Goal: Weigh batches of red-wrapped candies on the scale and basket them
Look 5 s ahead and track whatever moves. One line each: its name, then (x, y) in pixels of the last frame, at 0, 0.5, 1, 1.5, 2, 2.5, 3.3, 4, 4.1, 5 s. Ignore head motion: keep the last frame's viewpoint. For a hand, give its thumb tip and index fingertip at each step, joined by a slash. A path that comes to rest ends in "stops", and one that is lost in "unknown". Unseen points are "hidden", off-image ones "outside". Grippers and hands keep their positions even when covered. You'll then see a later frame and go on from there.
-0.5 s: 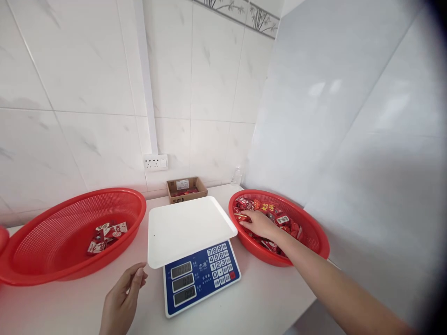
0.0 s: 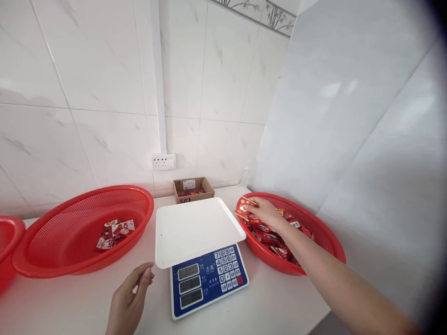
red candy packet with yellow lettering: (245, 207) (212, 225) stops
red candy packet with white stripe: hidden hidden hidden hidden hidden (296, 241) (302, 222) (195, 224) (188, 229) (188, 229)
small dark red candy: hidden hidden hidden hidden hidden (294, 226) (304, 210) (203, 208) (204, 206) (202, 214)
right hand: (245, 205)/(242, 202) (272, 237)/(263, 218) (294, 222)/(288, 218) (293, 251)/(284, 234) (298, 223)/(296, 221) (298, 231)/(298, 235) (309, 217)/(304, 210) (202, 217)/(198, 211) (201, 214)/(198, 210) (204, 217)/(197, 207)

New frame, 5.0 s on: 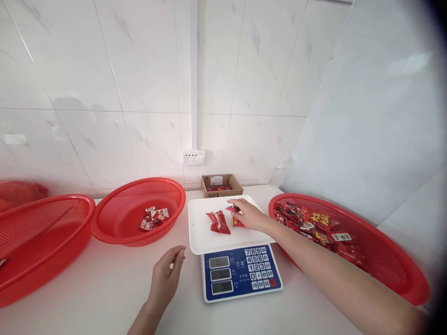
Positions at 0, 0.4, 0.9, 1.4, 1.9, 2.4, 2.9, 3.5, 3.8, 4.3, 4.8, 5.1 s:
small dark red candy: (233, 208) (233, 218) (233, 214) (233, 214) (233, 214) (233, 214) (233, 214) (233, 214) (233, 214) (233, 214) (233, 214) hidden
red and black candy packet: hidden hidden hidden hidden hidden hidden hidden hidden hidden (299, 217) (248, 214) (233, 215)
small orange-red candy: hidden hidden hidden hidden hidden hidden hidden hidden hidden hidden (263, 207) (246, 203)
right hand: (234, 212)/(227, 202) (242, 229)/(232, 209) (227, 205)/(227, 197) (226, 228)/(217, 216) (237, 228)/(234, 211) (285, 222)/(279, 211) (356, 248)/(337, 232) (302, 220)/(295, 205) (307, 217)/(300, 213) (302, 219)/(298, 221) (264, 206)/(257, 204) (245, 206)/(237, 199)

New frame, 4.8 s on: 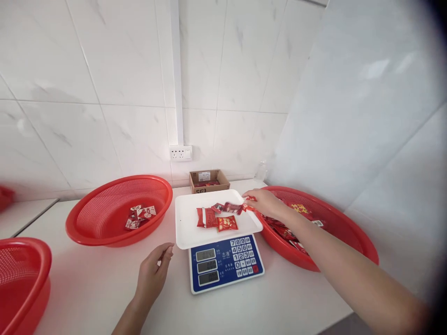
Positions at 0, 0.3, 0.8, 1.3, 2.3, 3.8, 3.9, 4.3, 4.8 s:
red and black candy packet: (233, 207) (219, 209) stops
small orange-red candy: (248, 200) (232, 198) (228, 205) stops
right hand: (248, 199)/(242, 198) (230, 200)/(223, 193) (273, 209)/(267, 202) (320, 234)/(315, 227) (315, 240)/(311, 227) (325, 210)/(320, 205) (326, 210)/(321, 205) unknown

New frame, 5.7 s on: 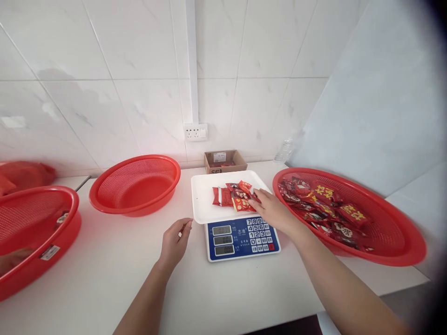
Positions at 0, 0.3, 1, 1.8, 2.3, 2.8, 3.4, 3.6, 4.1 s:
left hand: (190, 223)/(193, 222) (188, 223)/(191, 222) (163, 205)/(158, 194) (237, 192)/(239, 190) (235, 194)/(238, 189) (254, 175)/(259, 164) (259, 203)/(249, 193) (248, 187)/(240, 180) (232, 184)/(226, 178)
right hand: (250, 199)/(251, 190) (259, 197)/(258, 185) unknown

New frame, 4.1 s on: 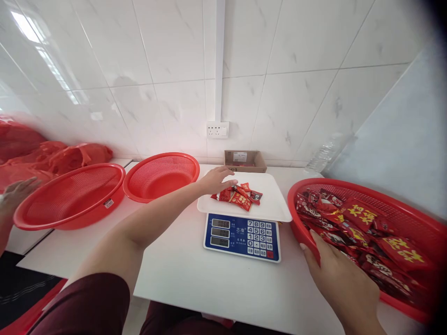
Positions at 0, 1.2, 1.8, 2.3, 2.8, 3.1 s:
red candy packet with yellow lettering: (241, 200) (184, 169) hidden hidden (149, 192) (149, 192)
small dark red candy: (255, 196) (255, 196) (261, 195) (201, 170) hidden hidden
left hand: (237, 181)/(234, 175) (193, 171)/(190, 162) (264, 197)/(264, 191) (199, 174)/(208, 172) (187, 200)/(190, 196) (188, 206)/(190, 204)
right hand: (307, 243)/(311, 232) (308, 243)/(312, 232) (308, 243)/(311, 231) (308, 243)/(311, 232) (337, 246)/(318, 224) (374, 240)/(353, 225)

